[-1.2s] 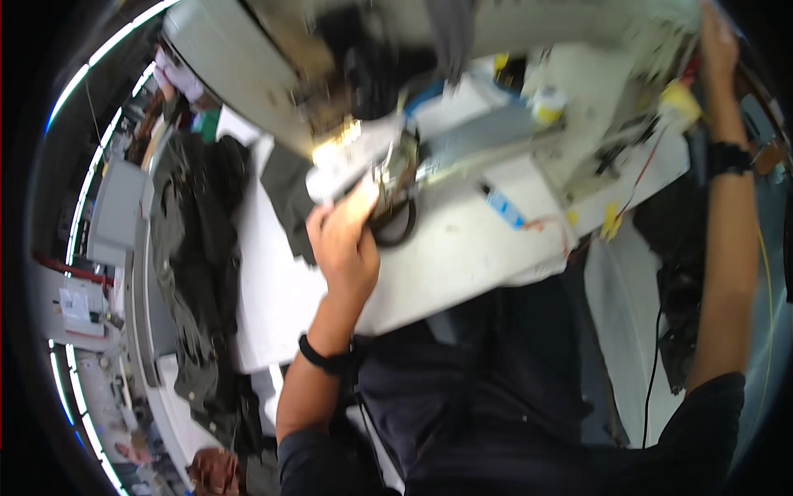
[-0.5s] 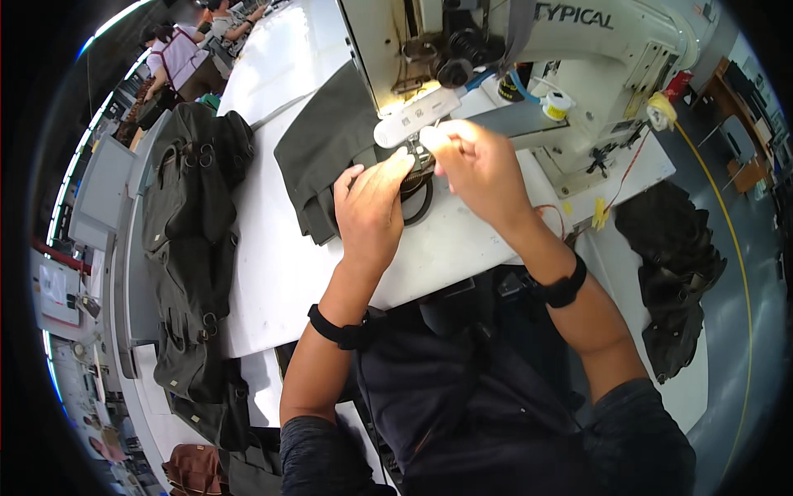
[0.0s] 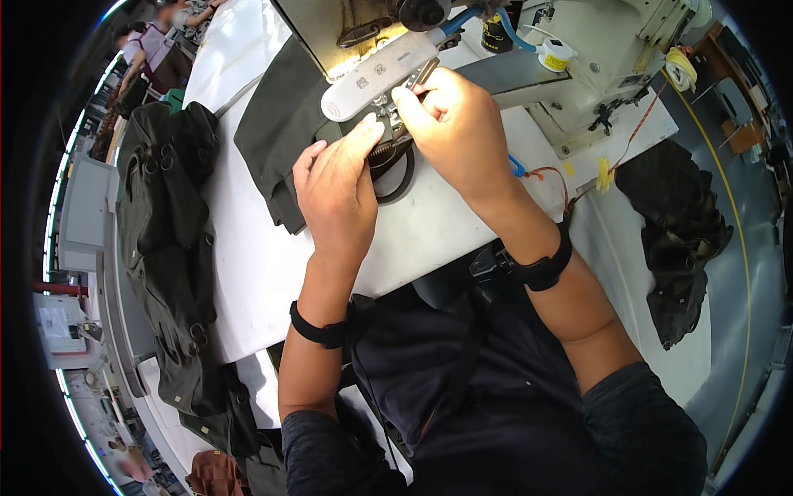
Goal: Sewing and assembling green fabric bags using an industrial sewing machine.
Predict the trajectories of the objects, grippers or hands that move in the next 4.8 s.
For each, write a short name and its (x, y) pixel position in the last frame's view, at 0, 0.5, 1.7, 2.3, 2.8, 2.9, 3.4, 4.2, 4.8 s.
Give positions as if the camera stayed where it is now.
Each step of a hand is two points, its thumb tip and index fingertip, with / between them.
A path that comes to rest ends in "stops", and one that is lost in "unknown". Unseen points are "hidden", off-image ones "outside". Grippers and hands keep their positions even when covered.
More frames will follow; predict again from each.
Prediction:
olive green fabric bag with handles: (294, 131) (292, 131) (288, 126) (292, 127) (291, 130) (292, 128) (289, 129) (332, 165) (366, 262)
left hand: (362, 155)/(378, 132) (359, 159)/(379, 132) (358, 149)/(377, 131) (369, 149)/(381, 134) (367, 147)/(379, 131) (368, 145)/(379, 130) (366, 141)/(378, 130) (343, 120)/(361, 93) (364, 151)/(354, 126)
right hand: (402, 95)/(416, 104) (404, 131)/(395, 150) (401, 120)/(392, 135) (416, 110)/(413, 121) (403, 86)/(410, 112) (401, 91)/(412, 118) (403, 94)/(415, 121) (400, 93)/(406, 111) (391, 99)/(409, 120)

